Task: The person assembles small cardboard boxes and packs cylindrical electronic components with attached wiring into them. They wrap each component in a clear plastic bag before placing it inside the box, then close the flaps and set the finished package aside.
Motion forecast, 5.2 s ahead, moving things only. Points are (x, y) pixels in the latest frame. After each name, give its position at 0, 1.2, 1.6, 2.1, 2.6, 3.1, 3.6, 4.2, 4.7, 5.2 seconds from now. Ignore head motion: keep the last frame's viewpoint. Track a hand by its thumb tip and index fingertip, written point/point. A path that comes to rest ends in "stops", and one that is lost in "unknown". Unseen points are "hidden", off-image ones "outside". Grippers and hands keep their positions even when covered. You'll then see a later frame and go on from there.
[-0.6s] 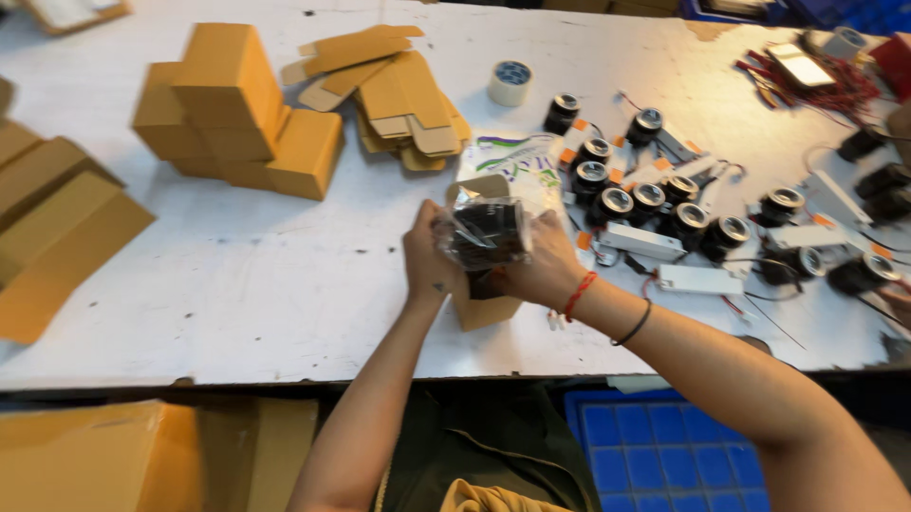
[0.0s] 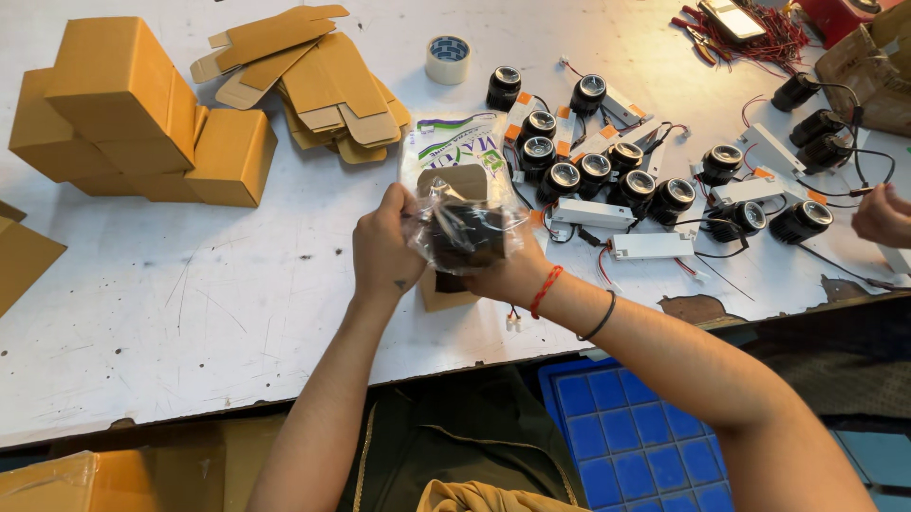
black cylindrical component in clear plastic bag: (464, 235) (417, 308) (396, 276) (412, 282) (411, 296) (432, 264) (454, 263) (451, 277) (443, 260) (435, 292)
small open cardboard box: (455, 263) (418, 278) (419, 276) (455, 287) (452, 272) (449, 255) (457, 251) (476, 244) (460, 229) (416, 253)
left hand: (436, 216)/(413, 216) (383, 273)/(392, 278) (351, 262)/(372, 248) (374, 270)/(389, 254) (373, 269)/(386, 264) (405, 249)/(382, 220) (429, 242)/(428, 223) (415, 239)/(422, 212) (436, 229)/(434, 204) (429, 269)/(427, 232)
right hand: (460, 259)/(446, 244) (473, 360)/(460, 334) (464, 332)/(467, 303) (474, 324)/(477, 310) (460, 318)/(453, 278) (455, 279)/(457, 249) (462, 275)/(464, 234) (472, 263)/(474, 241) (471, 257)/(469, 233) (457, 266)/(437, 250)

